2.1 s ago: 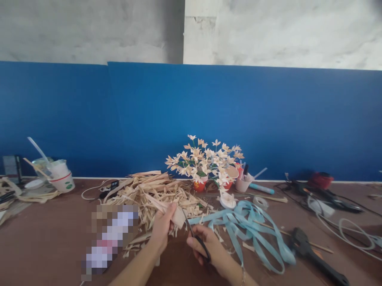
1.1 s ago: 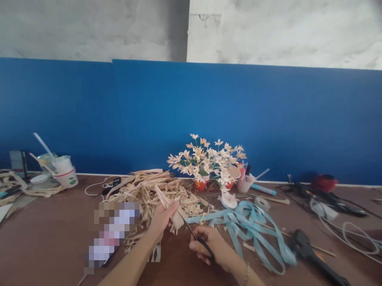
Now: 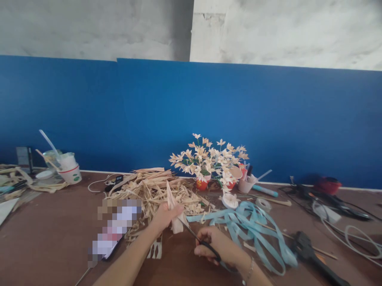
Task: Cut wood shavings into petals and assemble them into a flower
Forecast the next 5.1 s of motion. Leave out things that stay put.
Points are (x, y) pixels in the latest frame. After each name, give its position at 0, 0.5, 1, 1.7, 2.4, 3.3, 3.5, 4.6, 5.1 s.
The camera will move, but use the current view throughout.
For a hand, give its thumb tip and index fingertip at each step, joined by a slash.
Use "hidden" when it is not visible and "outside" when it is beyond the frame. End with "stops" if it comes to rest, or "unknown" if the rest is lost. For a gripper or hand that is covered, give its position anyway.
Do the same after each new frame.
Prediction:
black-handled scissors: (202, 241) (200, 245) (201, 246) (201, 246) (201, 244) (198, 239) (197, 239) (197, 240) (210, 240)
pale tapered wood shaving: (173, 207) (171, 205) (172, 205) (172, 205) (171, 205) (166, 204) (165, 204) (166, 207) (168, 205)
left hand: (184, 207)/(182, 212) (181, 203)/(179, 208) (182, 204)/(180, 209) (182, 205)/(180, 209) (182, 204)/(180, 209) (176, 198)/(175, 206) (176, 199)/(175, 208) (176, 202)/(174, 215) (177, 200)/(176, 204)
right hand: (194, 251)/(198, 249) (193, 255)/(197, 251) (193, 256)/(197, 252) (193, 256)/(197, 252) (193, 256)/(198, 252) (191, 248)/(195, 244) (190, 248)/(194, 244) (188, 246)/(192, 244) (206, 252)/(206, 249)

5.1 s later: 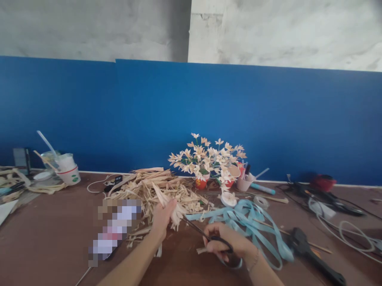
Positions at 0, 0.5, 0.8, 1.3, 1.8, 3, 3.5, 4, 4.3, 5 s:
black-handled scissors: (209, 238) (206, 239) (206, 240) (206, 240) (206, 238) (200, 232) (200, 233) (202, 235) (203, 237) (203, 243)
pale tapered wood shaving: (167, 204) (175, 207) (176, 208) (176, 208) (164, 204) (168, 205) (168, 205) (170, 202) stops
left hand: (177, 199)/(176, 203) (185, 207)/(183, 210) (186, 209)/(184, 212) (186, 210)/(185, 213) (175, 200)/(176, 203) (179, 202)/(180, 207) (180, 201)/(179, 206) (181, 203)/(179, 207) (183, 205)/(180, 208) (183, 207)/(182, 208)
right hand: (205, 249)/(206, 246) (200, 249)/(203, 247) (199, 249)/(202, 248) (200, 252)/(203, 249) (199, 248)/(201, 245) (191, 233)/(197, 236) (191, 237)/(197, 238) (192, 241)/(198, 240) (194, 243)/(200, 242) (196, 254)/(199, 249)

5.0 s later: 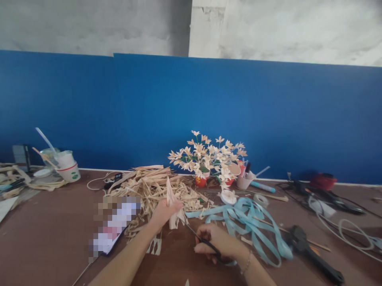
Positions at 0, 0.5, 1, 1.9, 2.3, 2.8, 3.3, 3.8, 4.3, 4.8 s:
black-handled scissors: (202, 240) (202, 239) (202, 235) (202, 231) (202, 231) (202, 231) (203, 233) (203, 233) (202, 231) (206, 231)
left hand: (183, 204)/(181, 206) (183, 204)/(182, 207) (181, 201)/(179, 205) (180, 199)/(176, 208) (182, 200)/(178, 209) (182, 201)/(180, 208) (183, 202)/(181, 209) (184, 202)/(181, 209) (180, 201)/(178, 209) (177, 198)/(175, 201)
right hand: (195, 251)/(199, 246) (195, 250)/(198, 246) (194, 243)/(198, 241) (192, 238)/(198, 236) (192, 237)/(198, 235) (193, 238)/(197, 235) (195, 241)/(199, 238) (195, 240)/(198, 238) (192, 236)/(197, 235) (199, 239)/(202, 238)

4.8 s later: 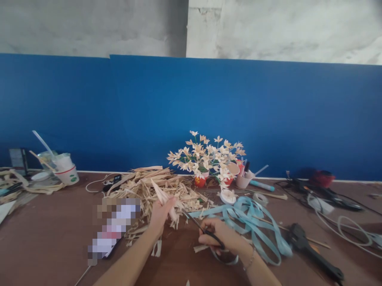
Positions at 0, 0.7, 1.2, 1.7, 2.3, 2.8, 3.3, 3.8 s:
black-handled scissors: (206, 231) (206, 232) (205, 234) (205, 235) (208, 227) (204, 222) (201, 234) (201, 233)
pale tapered wood shaving: (165, 199) (171, 201) (172, 202) (173, 203) (168, 201) (178, 210) (165, 201) (167, 198)
left hand: (177, 198)/(175, 202) (182, 205)/(180, 207) (184, 207)/(182, 210) (184, 210)/(181, 212) (181, 202)/(179, 206) (191, 213)/(189, 218) (177, 200)/(177, 203) (175, 197)/(173, 200)
right hand: (199, 240)/(202, 238) (198, 240)/(202, 238) (199, 244)/(202, 241) (201, 246)/(204, 244) (200, 232)/(201, 229) (192, 225)/(197, 218) (195, 234)/(193, 225) (190, 234)/(194, 230)

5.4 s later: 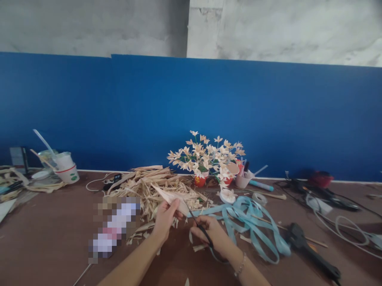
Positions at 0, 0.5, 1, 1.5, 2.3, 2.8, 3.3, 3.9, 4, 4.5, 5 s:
black-handled scissors: (199, 226) (199, 227) (200, 229) (202, 233) (202, 236) (202, 236) (203, 235) (202, 233) stops
right hand: (190, 229)/(197, 232) (190, 231)/(197, 234) (191, 235)/(197, 237) (195, 241)/(199, 244) (197, 246)/(199, 245) (197, 247)/(199, 246) (198, 245)/(200, 245) (196, 241)/(198, 239) (196, 240)/(198, 239) (193, 237)/(198, 236) (191, 235)/(196, 234)

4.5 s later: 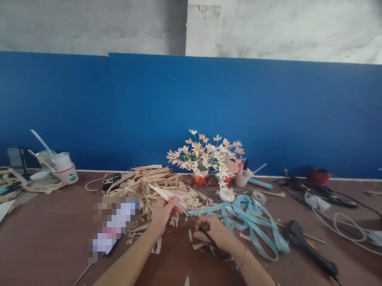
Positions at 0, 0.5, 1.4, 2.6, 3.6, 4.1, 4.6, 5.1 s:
black-handled scissors: (202, 230) (201, 229) (201, 230) (197, 224) (198, 221) (202, 218) (198, 222) (200, 221)
pale tapered wood shaving: (168, 196) (168, 199) (169, 200) (166, 210) (167, 206) (185, 209) (178, 216) (178, 209)
left hand: (179, 197)/(179, 202) (178, 197)/(177, 205) (181, 201)/(177, 205) (177, 212)/(176, 219) (177, 212)/(176, 211) (189, 226)/(188, 225) (189, 223)/(186, 220) (183, 217)/(181, 221)
right hand: (193, 236)/(198, 235) (191, 234)/(196, 232) (192, 235)/(197, 234) (189, 232)/(191, 223) (187, 226)/(191, 217) (190, 222)/(195, 214) (189, 227)/(193, 216) (191, 221)/(195, 213)

